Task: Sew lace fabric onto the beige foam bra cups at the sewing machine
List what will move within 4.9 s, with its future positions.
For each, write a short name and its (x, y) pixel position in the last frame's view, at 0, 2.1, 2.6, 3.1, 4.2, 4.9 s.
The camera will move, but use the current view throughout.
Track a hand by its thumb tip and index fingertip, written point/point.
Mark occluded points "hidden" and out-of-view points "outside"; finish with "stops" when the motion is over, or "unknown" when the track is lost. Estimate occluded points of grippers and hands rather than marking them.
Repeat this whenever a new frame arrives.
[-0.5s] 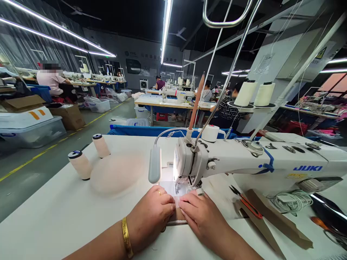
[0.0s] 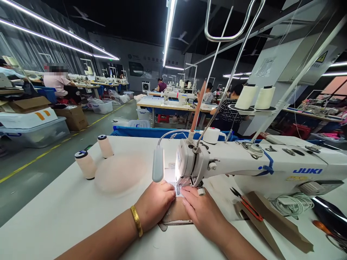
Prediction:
sheer pale pink mesh fabric piece: (178, 191) (180, 211) (179, 210) (177, 210) (178, 221) (180, 222)
left hand: (174, 193)/(177, 199) (173, 205)/(184, 200) unknown
right hand: (186, 200)/(179, 195) (183, 210)/(182, 217) unknown

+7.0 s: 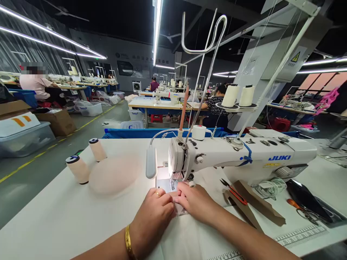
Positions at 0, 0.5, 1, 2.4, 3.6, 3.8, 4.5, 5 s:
sheer pale pink mesh fabric piece: (179, 211) (177, 206) (177, 200) (180, 192) (177, 200) (176, 200) (175, 195) (173, 192)
left hand: (173, 205)/(170, 216) (170, 202)/(174, 204) (171, 200)/(173, 203) (170, 192)/(171, 198) (170, 198)/(176, 203) (170, 197)/(176, 203) (168, 190)/(172, 194) (168, 193)/(168, 185)
right hand: (180, 198)/(181, 200) (183, 199)/(174, 200) (184, 195)/(175, 196) (186, 186)/(185, 195) (179, 213)/(178, 206) (179, 211)/(178, 207) (180, 200)/(177, 196) (180, 198)/(175, 190)

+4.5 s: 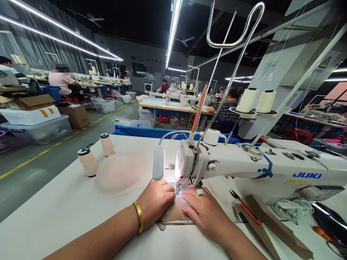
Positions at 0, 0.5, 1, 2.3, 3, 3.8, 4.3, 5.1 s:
sheer pale pink mesh fabric piece: (179, 200) (178, 197) (178, 201) (179, 194) (166, 200) hidden (67, 176) (106, 179)
left hand: (173, 193)/(177, 199) (172, 197)/(173, 189) (171, 214)/(172, 215) (172, 200)/(177, 206) (162, 202)/(163, 207) (82, 176)/(84, 184) (88, 160)/(96, 155) (118, 178)/(118, 158)
right hand: (185, 207)/(181, 202) (186, 205)/(180, 195) (188, 213)/(180, 213) (188, 200)/(179, 195) (185, 212)/(174, 205) (110, 191)/(127, 192) (121, 152)/(127, 156) (138, 155)/(140, 157)

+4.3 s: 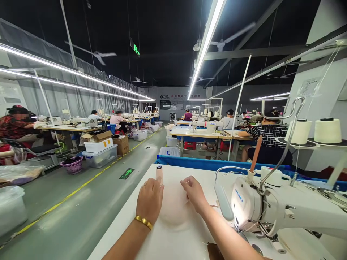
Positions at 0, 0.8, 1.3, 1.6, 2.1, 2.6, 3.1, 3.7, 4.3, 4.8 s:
sheer pale pink mesh fabric piece: (174, 199) (186, 205) (193, 200) stops
left hand: (161, 185)/(163, 181) (178, 205)/(174, 185) unknown
right hand: (180, 180)/(183, 184) (191, 184)/(192, 186) outside outside outside outside outside (259, 258)/outside (263, 258)/outside (263, 259)/outside

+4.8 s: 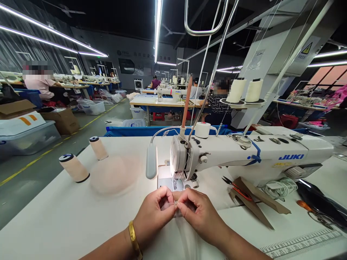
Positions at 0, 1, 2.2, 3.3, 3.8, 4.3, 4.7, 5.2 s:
sheer pale pink mesh fabric piece: (180, 225) (180, 216) (177, 210) (177, 208) (177, 203) (175, 192) (177, 202) (177, 196)
left hand: (179, 206)/(169, 206) (173, 198)/(176, 207) (167, 230)/(170, 226) (173, 215)/(175, 226) (173, 201)/(176, 209) (172, 190)/(173, 200) (170, 209)/(176, 218) (168, 199)/(175, 209)
right hand: (179, 203)/(182, 210) (182, 196)/(179, 201) (183, 227)/(181, 218) (185, 215)/(185, 221) (184, 207)/(183, 211) (186, 189)/(179, 194) (187, 210)/(182, 215) (191, 203)/(181, 206)

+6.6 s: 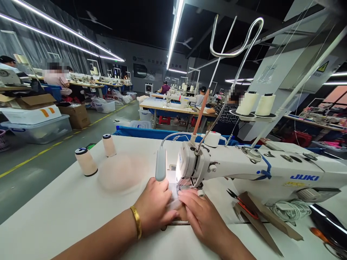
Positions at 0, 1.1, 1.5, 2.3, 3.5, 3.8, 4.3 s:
sheer pale pink mesh fabric piece: (175, 201) (180, 210) (181, 206) (179, 201) (179, 193) (177, 191) (170, 192)
left hand: (176, 212)/(167, 206) (174, 211)/(177, 215) (170, 209)/(178, 217) (170, 201)/(173, 209) (172, 195)/(174, 205) (171, 197)/(175, 191) (164, 190)/(170, 193)
right hand: (191, 206)/(178, 199) (191, 214)/(181, 213) (194, 214)/(182, 211) (191, 211)/(181, 211) (193, 205)/(180, 199) (192, 203)/(179, 193) (172, 222)/(161, 209)

